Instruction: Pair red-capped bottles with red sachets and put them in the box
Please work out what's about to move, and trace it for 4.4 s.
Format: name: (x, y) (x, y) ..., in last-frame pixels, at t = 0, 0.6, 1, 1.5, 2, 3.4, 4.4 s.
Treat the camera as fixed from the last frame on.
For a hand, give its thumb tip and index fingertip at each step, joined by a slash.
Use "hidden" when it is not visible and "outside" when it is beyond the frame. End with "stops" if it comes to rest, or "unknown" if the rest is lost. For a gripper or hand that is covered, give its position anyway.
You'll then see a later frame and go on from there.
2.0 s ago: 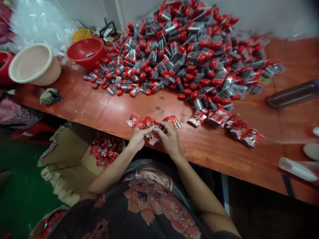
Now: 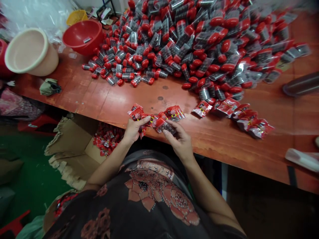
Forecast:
red-capped bottle: (166, 125) (162, 127) (159, 125) (159, 125) (158, 119) (159, 120) (156, 123)
left hand: (151, 117)/(147, 116) (156, 122)/(150, 115) (158, 125)/(151, 121) (161, 126)/(155, 118) (158, 122)/(152, 117) (159, 123)/(154, 119) (162, 128)/(158, 126)
right hand: (165, 132)/(165, 121) (160, 133)/(161, 122) (160, 133)/(163, 124) (159, 132)/(162, 127) (162, 129)/(165, 122) stops

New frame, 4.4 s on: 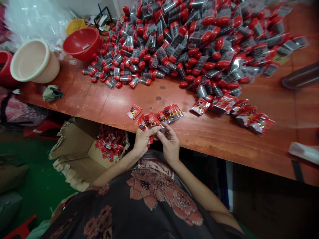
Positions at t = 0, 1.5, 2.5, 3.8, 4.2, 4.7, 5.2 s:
stack of red sachets: (144, 123) (150, 128) (138, 124) (145, 123) (142, 128) (127, 140) (88, 153)
bottle in red sachet: (162, 118) (162, 118) (162, 118) (162, 118) (159, 120) (126, 138) (91, 146)
bunch of bottles in red sachets: (173, 113) (173, 113) (173, 113) (173, 113) (170, 114) (139, 134) (98, 144)
red-capped bottle: (154, 123) (160, 121) (160, 124) (158, 124) (155, 126) (134, 138) (96, 147)
left hand: (160, 128)/(157, 126) (157, 128)/(155, 130) (151, 121)/(147, 128) (154, 121)/(155, 125) (149, 124)/(151, 125) (129, 137)/(134, 139) (92, 147)/(96, 148)
right hand: (159, 133)/(163, 122) (163, 132)/(166, 123) (164, 134)/(166, 125) (168, 124)/(171, 119) (159, 122)/(172, 104) (136, 141)/(134, 127) (99, 149)/(98, 138)

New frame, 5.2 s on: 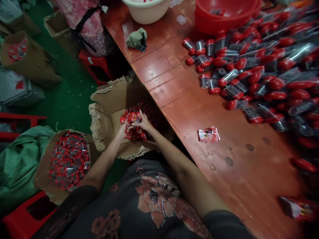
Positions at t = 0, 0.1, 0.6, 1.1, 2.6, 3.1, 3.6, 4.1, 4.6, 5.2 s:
stack of red sachets: (124, 119) (124, 118) (182, 147) (216, 169) (213, 155) (214, 157) (220, 161) (222, 159) (221, 160) (228, 163)
red-capped bottle: hidden hidden hidden hidden hidden (276, 187) (268, 179) (264, 196) (268, 199) (259, 195)
left hand: (131, 118)/(132, 121) (131, 117)/(131, 117) (187, 156)/(189, 149) (230, 178)/(223, 171) (224, 159)/(217, 155) (230, 168)/(221, 156) (236, 163)/(228, 158) (235, 161)/(233, 158) (235, 160)/(231, 157) (245, 169)/(236, 162)
right hand: (134, 125)/(139, 112) (137, 123)/(140, 113) (189, 149)/(184, 148) outside (264, 155)/(272, 147) (228, 167)/(230, 157) (262, 176)/(277, 175) (254, 196)/(260, 184) (255, 195)/(265, 187) (248, 192)/(255, 182)

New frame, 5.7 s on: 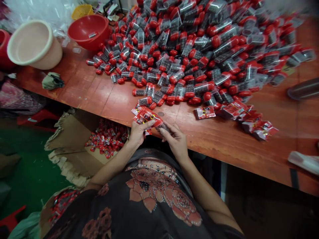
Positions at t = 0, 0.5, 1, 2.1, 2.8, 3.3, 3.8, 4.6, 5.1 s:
stack of red sachets: (144, 119) (145, 118) (144, 119) (144, 119) (144, 117) (146, 118) (149, 122) (143, 120) (131, 118)
red-capped bottle: (162, 125) (164, 128) (163, 125) (158, 125) (155, 122) (158, 124) (158, 125) (178, 120) (179, 121)
left hand: (156, 121)/(151, 118) (157, 122)/(152, 118) (158, 125)/(154, 119) (157, 125)/(152, 122) (159, 125)/(153, 121) (160, 124)/(156, 121) (165, 129)/(160, 128) (150, 122)/(147, 119) (138, 117)/(136, 116)
right hand: (162, 130)/(161, 120) (164, 131)/(163, 122) (165, 129)/(164, 121) (160, 131)/(164, 126) (160, 131)/(162, 124) (160, 133)/(162, 120) (161, 133)/(164, 120) (173, 124)/(175, 117) (146, 108)/(144, 102)

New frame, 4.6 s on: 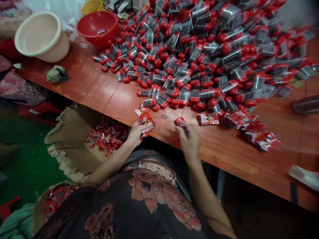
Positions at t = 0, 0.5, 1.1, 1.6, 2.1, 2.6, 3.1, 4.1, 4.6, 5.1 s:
stack of red sachets: (146, 121) (135, 118) (136, 120) (146, 122) (145, 121) (146, 121) stops
red-capped bottle: (149, 102) (147, 103) (170, 115) (168, 123) (167, 124) (164, 125) (167, 125) (164, 130) stops
left hand: (153, 123)/(150, 121) (141, 118)/(139, 117) (143, 116)/(141, 115) (155, 120)/(153, 118) (156, 119)/(152, 117) (157, 120)/(153, 118) (157, 120)/(153, 117) (161, 127)/(155, 124) (163, 127)/(158, 123) (162, 126)/(156, 121)
right hand: (176, 128)/(178, 120) (150, 109)/(148, 103) (165, 117)/(167, 112) (165, 127)/(167, 118) (165, 127)/(166, 117) (163, 128)/(165, 119) (166, 128)/(168, 119) (164, 133)/(164, 126) (165, 131)/(166, 124) (161, 133)/(164, 122)

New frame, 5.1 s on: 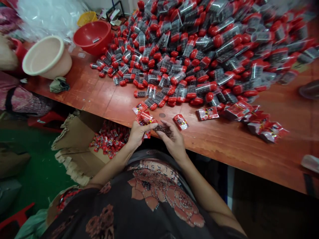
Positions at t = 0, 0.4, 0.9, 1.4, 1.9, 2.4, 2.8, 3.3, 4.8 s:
stack of red sachets: (145, 120) (146, 120) (149, 120) (149, 124) (147, 119) (152, 123) (146, 121) (140, 121) (142, 123)
red-capped bottle: (159, 127) (159, 125) (160, 124) (161, 120) (158, 129) (158, 123) (175, 122) stops
red-capped bottle: (151, 104) (151, 104) (151, 104) (151, 104) (151, 104) (151, 104) (151, 104) (151, 104) (160, 121)
left hand: (158, 124)/(153, 120) (160, 123)/(155, 122) (162, 125)/(158, 123) (159, 125)/(157, 121) (158, 123)/(153, 120) (166, 128)/(161, 122) (151, 120)/(151, 119) (148, 122)/(145, 120) (147, 116)/(145, 120)
right hand: (159, 132)/(160, 120) (158, 130)/(164, 120) (159, 131)/(163, 123) (162, 129)/(166, 121) (156, 136)/(162, 121) (164, 133)/(165, 122) (178, 128)/(179, 121) (151, 120)/(145, 115) (158, 127)/(159, 117)

